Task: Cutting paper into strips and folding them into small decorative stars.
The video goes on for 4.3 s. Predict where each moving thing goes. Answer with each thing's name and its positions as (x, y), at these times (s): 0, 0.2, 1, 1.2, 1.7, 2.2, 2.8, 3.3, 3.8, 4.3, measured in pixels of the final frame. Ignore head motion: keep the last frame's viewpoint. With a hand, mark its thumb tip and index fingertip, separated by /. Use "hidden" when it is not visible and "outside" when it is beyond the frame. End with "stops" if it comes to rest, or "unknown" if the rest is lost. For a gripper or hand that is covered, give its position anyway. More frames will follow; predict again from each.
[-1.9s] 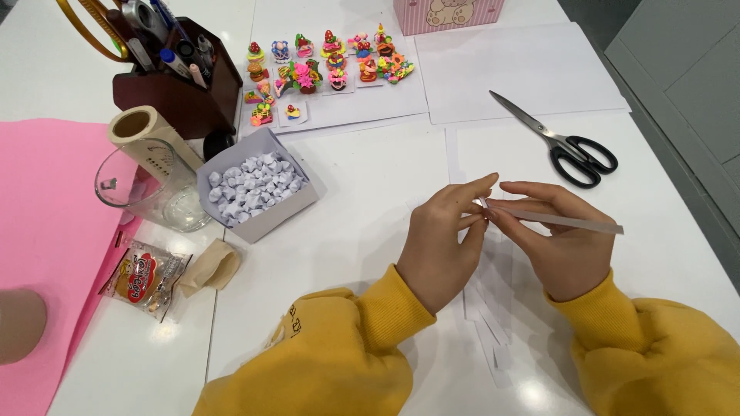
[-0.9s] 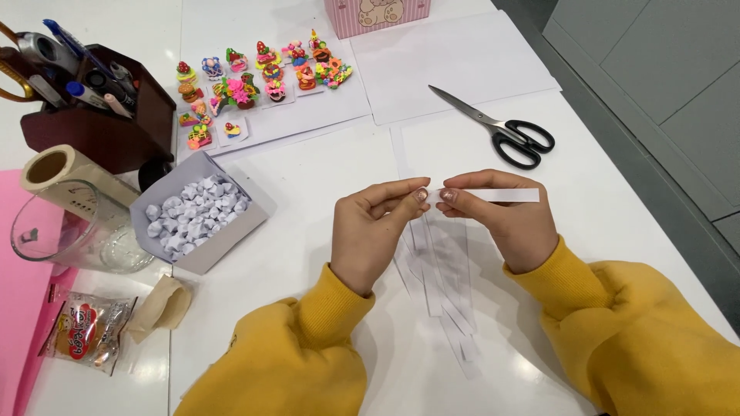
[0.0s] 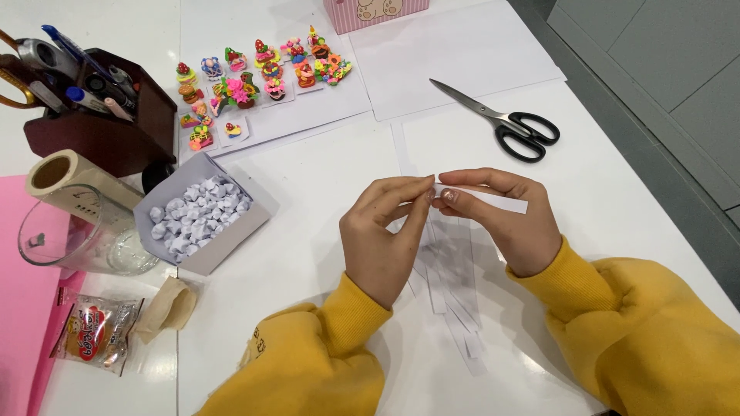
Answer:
white paper strip / folded star: (474, 196) (474, 196) (457, 192) (455, 192) (455, 187) (448, 182) (445, 187) (444, 186) (428, 191) (438, 188)
right hand: (440, 198)/(441, 178) (444, 196)/(442, 174) (435, 202)/(443, 177) (437, 201)/(443, 179) (443, 196)/(446, 178) (448, 185)/(450, 178) (444, 193)/(447, 183) (438, 196)/(442, 185) (438, 196)/(443, 184) (446, 187)/(447, 174)

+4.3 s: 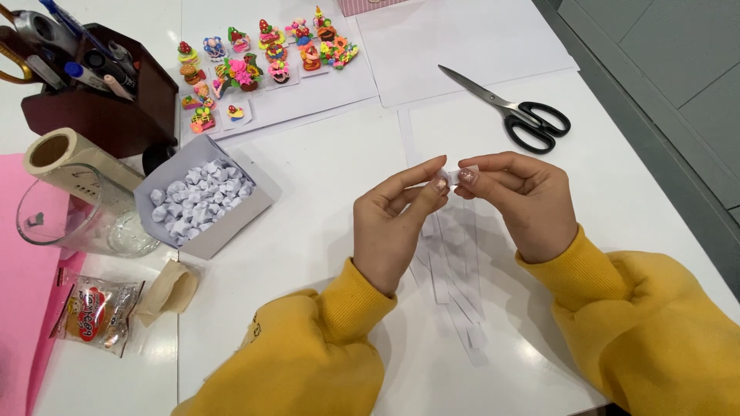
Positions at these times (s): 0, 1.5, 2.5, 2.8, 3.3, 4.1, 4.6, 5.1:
white paper strip / folded star: (452, 178) (474, 194) (463, 197) (456, 189) (456, 192) (462, 190) (465, 184) (459, 183)
left hand: (443, 184)/(441, 161) (462, 200)/(467, 187) (464, 201)/(464, 193) (458, 195)/(453, 187) (457, 199)/(461, 196) (455, 192)/(468, 171) (457, 189)/(463, 176) (457, 189)/(455, 176)
right hand: (460, 177)/(461, 164) (480, 208)/(485, 188) (469, 197)/(476, 185) (467, 195)/(482, 170) (461, 197)/(484, 189) (474, 175)/(480, 177) (471, 189)/(486, 177) (472, 188)/(486, 184)

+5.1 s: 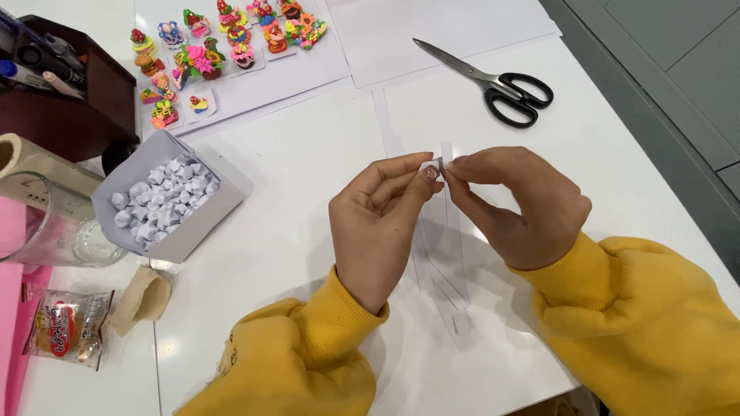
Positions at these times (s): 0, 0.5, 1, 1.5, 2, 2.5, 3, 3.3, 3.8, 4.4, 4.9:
white paper strip / folded star: (435, 166) (435, 170) (444, 171) (448, 176) (452, 182) stops
left hand: (432, 174)/(430, 159) (431, 178)/(432, 150) (432, 184)/(445, 160) (438, 186)/(447, 162) (446, 188)/(443, 165) (447, 193)/(446, 170) (442, 188)/(442, 170) (444, 189)/(446, 174) (451, 198)/(448, 171) (440, 193)/(445, 175) (453, 194)/(451, 170)
right hand: (450, 171)/(463, 167) (444, 171)/(452, 163) (450, 180)/(452, 158) (466, 177)/(458, 163) (460, 181)/(450, 163) (462, 183)/(454, 168) (452, 193)/(455, 168) (453, 188)/(459, 172) (458, 184)/(459, 173) (453, 190)/(464, 181) (462, 189)/(471, 179)

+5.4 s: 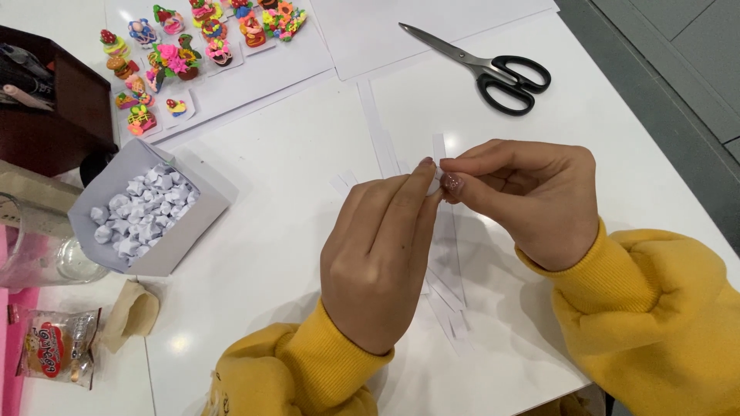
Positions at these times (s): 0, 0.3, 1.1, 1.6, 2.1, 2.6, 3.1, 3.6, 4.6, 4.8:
white paper strip / folded star: (437, 183) (441, 185) (446, 184) (449, 187) (450, 189) (452, 189) (451, 189) (453, 192) stops
left hand: (433, 185)/(429, 167) (439, 187)/(435, 173) (445, 196)/(444, 167) (449, 197)/(446, 175) (446, 199)/(450, 174) (450, 200)/(450, 173) (449, 203)/(449, 177) (449, 204)/(448, 175) (445, 196)/(443, 185) (446, 193)/(448, 180)
right hand: (449, 186)/(448, 168) (450, 183)/(453, 176) (461, 187)/(459, 172) (462, 192)/(463, 178) (461, 191)/(465, 182) (467, 193)/(466, 178) (461, 198)/(464, 183) (466, 199)/(468, 182) (458, 201)/(460, 189) (464, 203)/(466, 190)

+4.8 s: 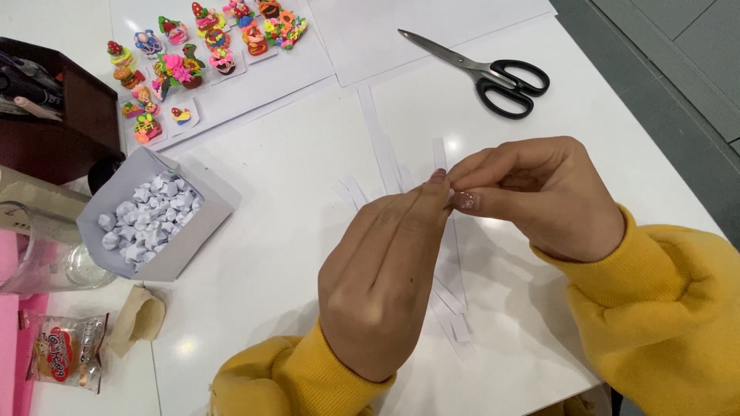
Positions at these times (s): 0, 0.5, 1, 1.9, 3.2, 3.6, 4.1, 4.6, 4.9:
white paper strip / folded star: (450, 196) (443, 193) (400, 186) (402, 186) (400, 190) (403, 191) (406, 195) (405, 188) (400, 185)
left hand: (440, 196)/(441, 183) (434, 199)/(434, 178) (404, 202)/(394, 174) (406, 202)/(391, 174) (405, 201)/(390, 178) (403, 200)/(391, 180) (408, 203)/(396, 184) (406, 199)/(394, 174) (402, 195)/(392, 169)
right hand: (461, 205)/(462, 192) (448, 199)/(454, 190) (418, 179)/(407, 191) (426, 176)/(411, 180) (416, 180)/(401, 189) (416, 187)/(398, 192) (409, 197)/(406, 191) (413, 187)/(404, 183) (416, 186)/(404, 176)

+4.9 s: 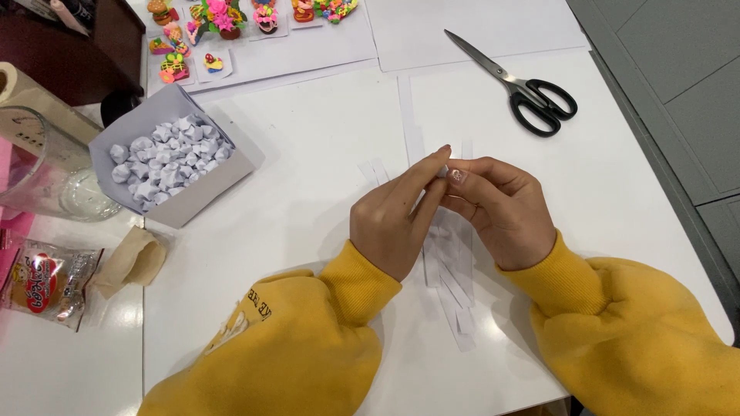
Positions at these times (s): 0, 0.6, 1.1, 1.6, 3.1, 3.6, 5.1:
left hand: (445, 181)/(444, 153) (455, 185)/(458, 157) (453, 187)/(461, 161) (456, 192)/(456, 155) (433, 168)/(440, 156) (433, 154)/(438, 137) (438, 165)/(443, 156)
right hand: (456, 176)/(443, 166) (460, 182)/(448, 169) (458, 186)/(453, 173) (453, 175)/(460, 170) (433, 179)/(443, 169) (455, 171)/(461, 154) (453, 179)/(457, 157)

